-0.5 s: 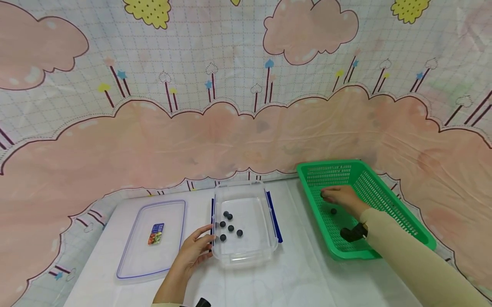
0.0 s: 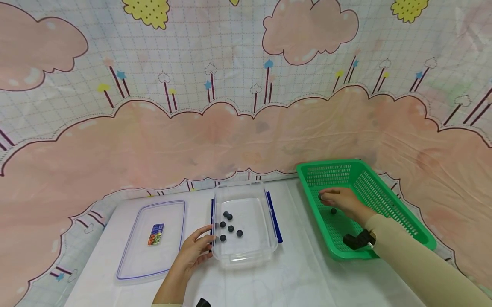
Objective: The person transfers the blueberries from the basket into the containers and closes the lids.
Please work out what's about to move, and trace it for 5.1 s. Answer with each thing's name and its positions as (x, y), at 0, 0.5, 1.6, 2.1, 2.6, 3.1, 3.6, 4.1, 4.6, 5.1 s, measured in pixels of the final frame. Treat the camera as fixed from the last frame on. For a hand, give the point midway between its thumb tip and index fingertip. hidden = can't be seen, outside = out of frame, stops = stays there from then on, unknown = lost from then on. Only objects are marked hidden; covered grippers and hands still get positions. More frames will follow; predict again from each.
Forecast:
dark blueberry: (321, 196) (315, 196) (292, 195) (279, 195) (267, 197) (252, 200) (243, 206) (238, 216) (233, 221) (233, 221)
right hand: (315, 193) (310, 193) (288, 195) (276, 195) (263, 196) (248, 198) (237, 203) (232, 215) (234, 208) (288, 162)

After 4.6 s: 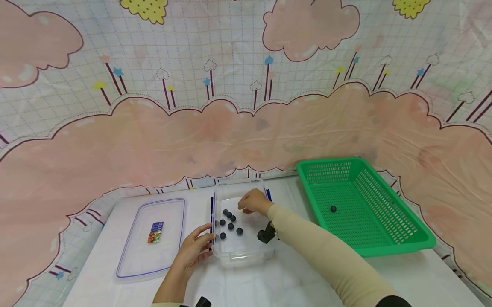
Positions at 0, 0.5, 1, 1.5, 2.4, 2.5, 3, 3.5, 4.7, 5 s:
dark blueberry: (333, 209) (333, 209) (333, 209) (333, 209) (332, 208) (333, 209) (332, 209) (326, 205) (325, 199) (322, 202)
right hand: (234, 206) (288, 160) (328, 174) (328, 197) (327, 209) (327, 209) (325, 210) (321, 206) (317, 196) (314, 199)

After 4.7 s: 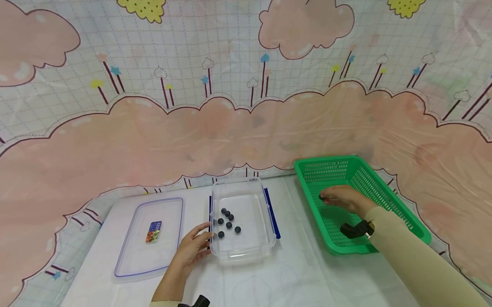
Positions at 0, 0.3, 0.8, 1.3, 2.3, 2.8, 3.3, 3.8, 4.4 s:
dark blueberry: (321, 197) (318, 199) (315, 201) (305, 199) (278, 201) (262, 203) (244, 209) (238, 218) (242, 221)
right hand: (314, 195) (311, 197) (308, 198) (300, 196) (273, 200) (257, 200) (238, 207) (233, 216) (251, 192)

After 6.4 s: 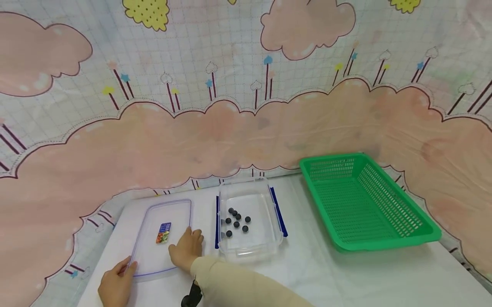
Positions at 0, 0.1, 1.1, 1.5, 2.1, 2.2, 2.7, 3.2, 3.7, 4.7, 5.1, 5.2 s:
clear plastic lid with blue trim and label: (161, 237) (162, 237) (158, 235) (153, 232) (159, 220) (165, 219) (195, 212) (223, 209) (242, 209) (250, 210) stops
left hand: (126, 259) (126, 260) (125, 261) (119, 260) (126, 247) (130, 244) (160, 234) (190, 228) (209, 225) (219, 227) stops

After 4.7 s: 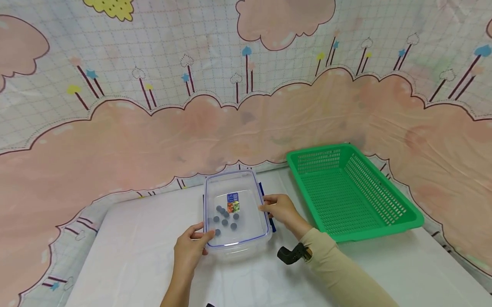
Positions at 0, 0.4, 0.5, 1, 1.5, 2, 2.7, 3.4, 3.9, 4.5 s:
left hand: (204, 227) (204, 230) (204, 230) (204, 230) (204, 229) (193, 228) (196, 225) (201, 219) (201, 217) unknown

